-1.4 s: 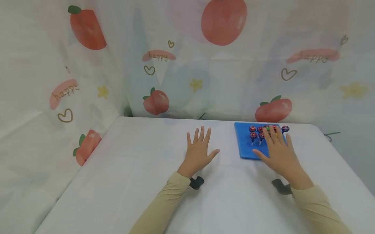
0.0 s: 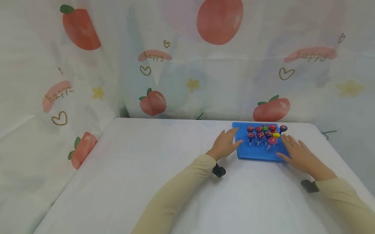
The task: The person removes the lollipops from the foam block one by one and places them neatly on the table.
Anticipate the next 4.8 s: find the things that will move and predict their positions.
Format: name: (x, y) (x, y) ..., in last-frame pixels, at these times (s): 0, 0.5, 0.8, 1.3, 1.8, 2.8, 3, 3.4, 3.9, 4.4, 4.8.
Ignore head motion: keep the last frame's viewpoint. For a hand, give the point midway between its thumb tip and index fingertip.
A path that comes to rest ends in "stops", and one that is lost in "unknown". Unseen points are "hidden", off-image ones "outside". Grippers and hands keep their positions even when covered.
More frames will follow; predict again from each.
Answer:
purple-wrapped lollipop: (251, 136) (251, 136) (251, 136) (253, 137) (255, 137) (243, 136) (235, 135) (223, 133) (214, 133) (214, 138) (213, 138)
left hand: (247, 135) (253, 135) (257, 138) (259, 141) (260, 139) (245, 137) (237, 137) (225, 134) (216, 135) stops

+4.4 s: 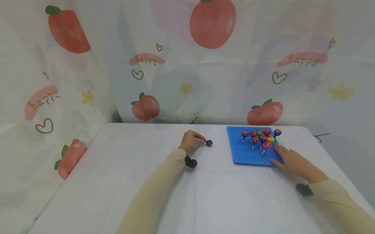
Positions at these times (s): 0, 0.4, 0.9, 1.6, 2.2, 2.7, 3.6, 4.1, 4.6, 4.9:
purple-wrapped lollipop: (245, 134) (245, 134) (245, 134) (245, 134) (245, 134) (245, 134) (245, 133) (244, 132) (241, 128) (235, 126)
left hand: (211, 141) (210, 141) (209, 142) (208, 136) (229, 128) (241, 128) (253, 133) (252, 132) (248, 127) (243, 126)

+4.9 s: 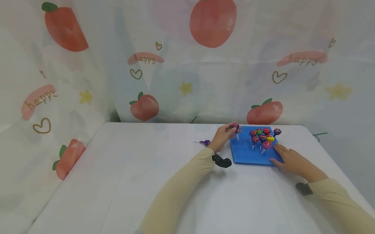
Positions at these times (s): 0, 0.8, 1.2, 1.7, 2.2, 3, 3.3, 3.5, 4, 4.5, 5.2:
purple-wrapped lollipop: (236, 125) (219, 130) (210, 134) (200, 140) (198, 145) (204, 148) (206, 149) (206, 149) (205, 155) (205, 151) (208, 146)
left hand: (243, 125) (227, 130) (219, 135) (207, 141) (204, 147) (208, 149) (209, 149) (209, 149) (205, 148) (204, 147) (207, 145)

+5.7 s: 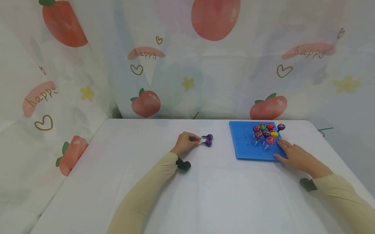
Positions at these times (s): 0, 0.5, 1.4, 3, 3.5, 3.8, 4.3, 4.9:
purple-wrapped lollipop: (258, 135) (258, 135) (258, 135) (259, 135) (259, 134) (258, 134) (256, 132) (247, 127)
left hand: (207, 141) (205, 137) (226, 121) (264, 137) (265, 137) (265, 136) (263, 133) (255, 129)

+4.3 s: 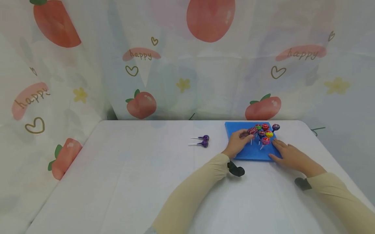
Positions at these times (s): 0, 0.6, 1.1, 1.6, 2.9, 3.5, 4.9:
purple-wrapped lollipop: (252, 132) (243, 127) (223, 126) (210, 127) (203, 150) stops
left hand: (259, 134) (250, 129) (232, 128) (217, 132) (206, 150) (209, 149) (206, 149)

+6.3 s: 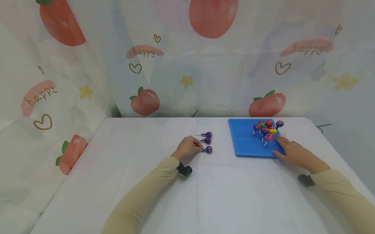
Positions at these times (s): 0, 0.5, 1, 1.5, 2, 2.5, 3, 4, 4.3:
left hand: (208, 149) (210, 149) (212, 151) (209, 151) (208, 149) (208, 149) (208, 148) (209, 142) (215, 136)

